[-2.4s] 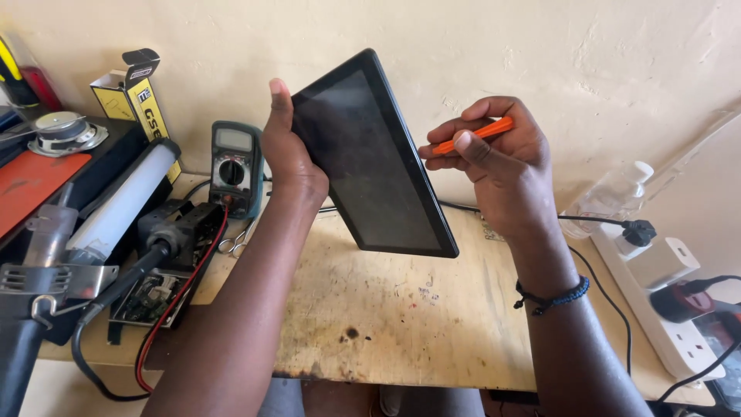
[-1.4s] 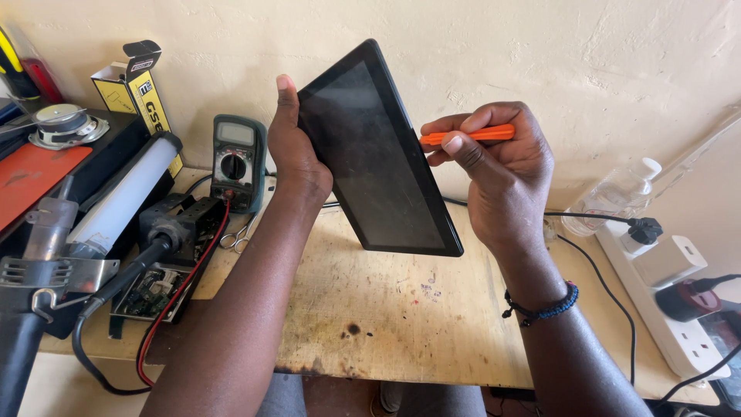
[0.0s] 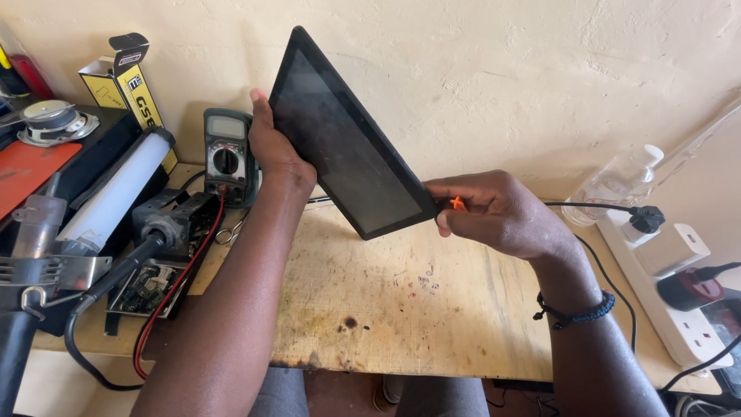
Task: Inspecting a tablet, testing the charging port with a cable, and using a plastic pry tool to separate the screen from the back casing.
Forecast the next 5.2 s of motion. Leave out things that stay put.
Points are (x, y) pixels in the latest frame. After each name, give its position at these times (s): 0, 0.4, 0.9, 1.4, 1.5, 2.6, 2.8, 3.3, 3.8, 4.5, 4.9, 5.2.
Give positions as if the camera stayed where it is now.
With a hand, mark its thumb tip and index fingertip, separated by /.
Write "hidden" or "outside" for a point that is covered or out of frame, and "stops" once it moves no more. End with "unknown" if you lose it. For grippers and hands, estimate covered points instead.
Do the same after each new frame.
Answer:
black tablet: (345, 145) (347, 145) (347, 145) (357, 142) (355, 143) (366, 139) (374, 138) (387, 139) (380, 137) (373, 135) (369, 135) (370, 129)
orange plastic pry tool: (456, 204) (458, 197) (459, 195) (477, 186) (475, 190) (480, 188) (479, 185) (473, 143) (489, 123) (483, 136) (486, 145) (479, 144)
left hand: (253, 84)/(288, 94) (253, 90)/(288, 96) (262, 100)/(284, 99) (272, 101)/(294, 105) (273, 101)/(293, 105) (277, 92)/(285, 99) (281, 85)/(291, 96) (296, 79)/(297, 101) (279, 75)/(297, 100) (273, 83)/(293, 89) (274, 92)/(281, 83) (275, 91)/(271, 77)
right hand: (446, 223)/(417, 192) (451, 211)/(416, 187) (450, 210)/(421, 197) (467, 201)/(438, 190) (462, 205)/(431, 192) (470, 200)/(463, 214) (463, 195)/(442, 192) (453, 158)/(433, 157) (486, 121)/(448, 112) (453, 140)/(467, 147) (448, 153)/(466, 153) (446, 147)/(461, 149)

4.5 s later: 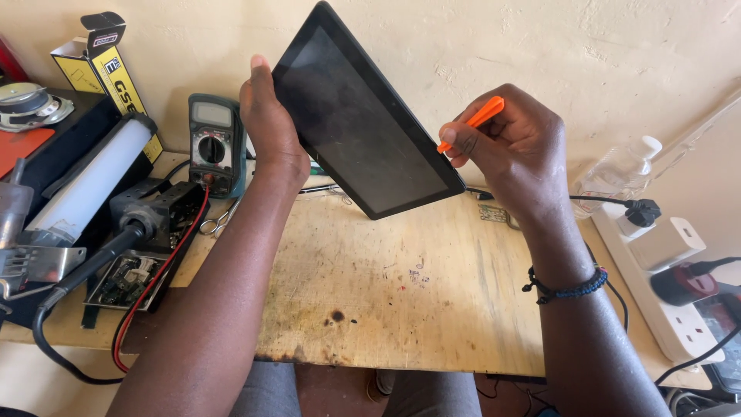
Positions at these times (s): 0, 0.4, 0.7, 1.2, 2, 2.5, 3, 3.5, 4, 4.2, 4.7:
black tablet: (362, 122) (359, 122) (359, 116) (369, 120) (394, 146) (404, 155) (423, 175) (426, 169) (399, 153) stops
orange plastic pry tool: (474, 122) (477, 131) (470, 130) (473, 122) (534, 92) (545, 100) (547, 98) (577, 93) (550, 107) stops
left hand: (255, 64)/(278, 71) (257, 74)/(266, 66) (258, 73)/(256, 59) (267, 50)/(273, 81) (320, 49)/(320, 77) (335, 47)/(339, 72) (392, 59)/(390, 83) (391, 63)/(378, 92) (358, 48)/(348, 70) (358, 51)/(348, 71) (350, 53)/(346, 70)
right hand: (443, 126)/(457, 133) (437, 139)/(456, 139) (435, 133)/(451, 136) (434, 125)/(460, 125) (493, 99)/(530, 83) (499, 92)/(539, 95) (511, 94)/(526, 93) (560, 89)/(604, 56) (518, 112)/(577, 99) (511, 113)/(570, 103) (510, 106)/(564, 99)

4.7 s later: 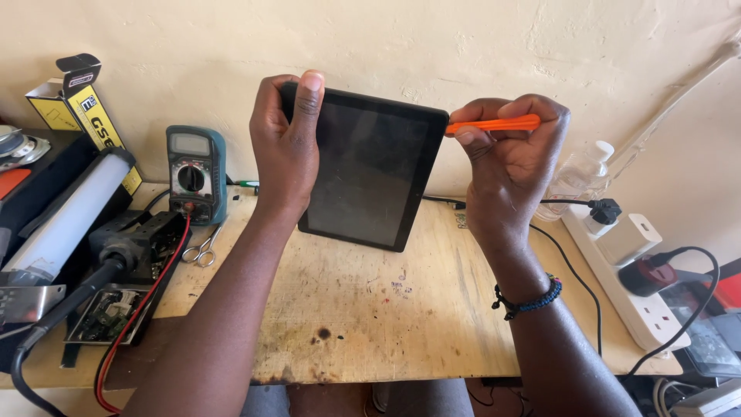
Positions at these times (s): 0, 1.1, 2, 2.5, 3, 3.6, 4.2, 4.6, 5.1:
black tablet: (366, 170) (369, 155) (384, 150) (386, 154) (348, 149) (353, 150) (358, 151) (361, 152) (369, 154)
orange plastic pry tool: (493, 125) (505, 107) (503, 116) (487, 105) (486, 128) (487, 135) (486, 130) (490, 130) (494, 131)
left hand: (314, 84)/(313, 99) (343, 60)/(329, 73) (382, 64)/(361, 64) (389, 68)/(369, 68) (318, 55)/(311, 66) (326, 55)/(316, 68) (339, 59)/(323, 74) (347, 64)/(334, 73) (361, 75)/(344, 70)
right hand: (462, 125)/(506, 117) (471, 120)/(508, 65) (470, 128)/(499, 89) (453, 118)/(496, 74) (454, 132)/(495, 120) (453, 132)/(489, 129) stops

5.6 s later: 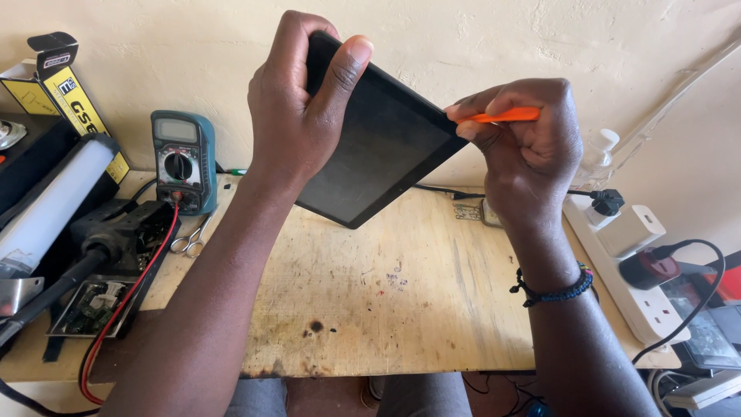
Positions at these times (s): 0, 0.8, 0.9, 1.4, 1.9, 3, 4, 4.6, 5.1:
black tablet: (364, 139) (384, 151) (384, 153) (391, 155) (394, 154) (405, 174) (379, 172) (376, 174) (374, 178)
orange plastic pry tool: (500, 116) (496, 109) (494, 109) (504, 110) (524, 108) (515, 74) (496, 127) (426, 105) (356, 86)
left hand: (358, 56)/(338, 46) (402, 76)/(391, 66) (410, 81)/(401, 72) (425, 90)/(417, 73) (408, 106)/(378, 112) (436, 126)/(405, 121) (349, 139)/(339, 117) (346, 142)/(336, 121) (340, 142)/(310, 117)
right hand: (462, 113)/(497, 108) (455, 107)/(499, 100) (449, 107)/(497, 99) (456, 105)/(506, 97) (478, 107)/(531, 96) (452, 83)/(507, 69) (463, 143)/(487, 130) (406, 131)/(416, 109) (343, 118)/(353, 97)

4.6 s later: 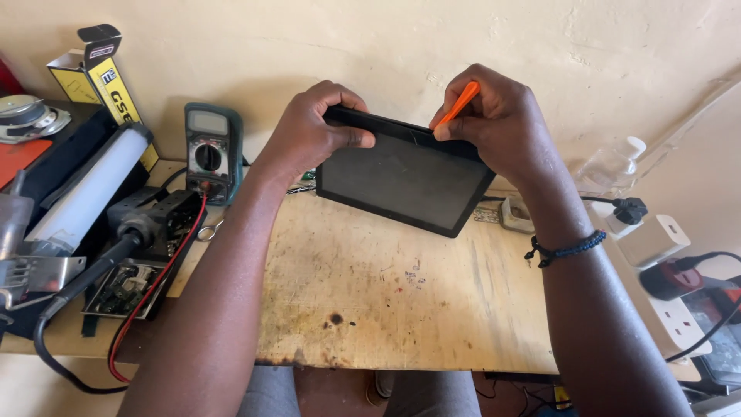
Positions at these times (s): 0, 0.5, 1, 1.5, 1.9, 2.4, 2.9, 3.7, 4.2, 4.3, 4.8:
black tablet: (403, 171) (401, 175) (402, 174) (404, 142) (402, 157) (411, 161) (411, 157) (408, 194) (366, 157) (366, 157) (375, 155)
orange plastic pry tool: (457, 105) (390, 84) (346, 68) (482, 32) (544, 71) (559, 82) (553, 80) (535, 96) (497, 106) (487, 112) (499, 101)
left hand: (375, 139)/(366, 119) (369, 139)/(341, 113) (363, 163)/(365, 136) (371, 96)/(364, 75) (419, 77)/(413, 69) (439, 83)/(426, 74) (374, 39)/(360, 90) (395, 42)/(356, 98) (301, 26)/(304, 79) (301, 26)/(298, 81) (307, 26)/(311, 78)
right hand: (436, 130)/(447, 109) (375, 116)/(387, 95) (341, 99)/(348, 80) (433, 56)/(479, 28) (493, 86)/(538, 65) (499, 92)/(552, 79) (502, 93)/(551, 76) (481, 96)/(521, 89) (452, 113)/(491, 102) (445, 119)/(476, 109) (453, 108)/(487, 97)

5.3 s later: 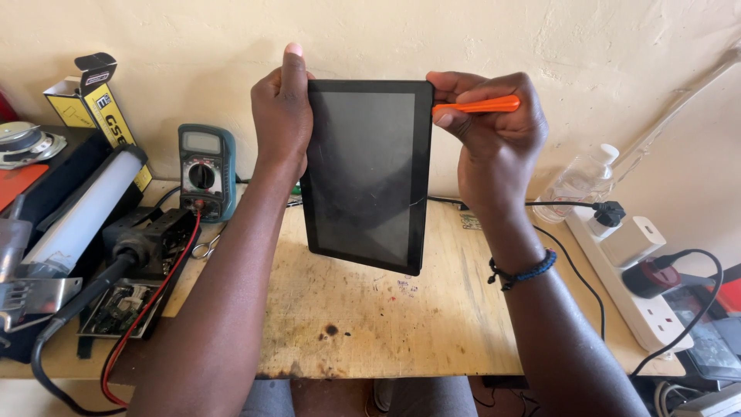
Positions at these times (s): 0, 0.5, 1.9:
black tablet: (366, 174) (357, 173) (322, 129)
orange plastic pry tool: (477, 107) (474, 124) (416, 209)
left hand: (296, 54)/(301, 102) (284, 53)/(301, 98) (208, 71)/(242, 102)
right hand: (434, 109)/(467, 102) (445, 149)/(442, 130) (458, 185)/(417, 169)

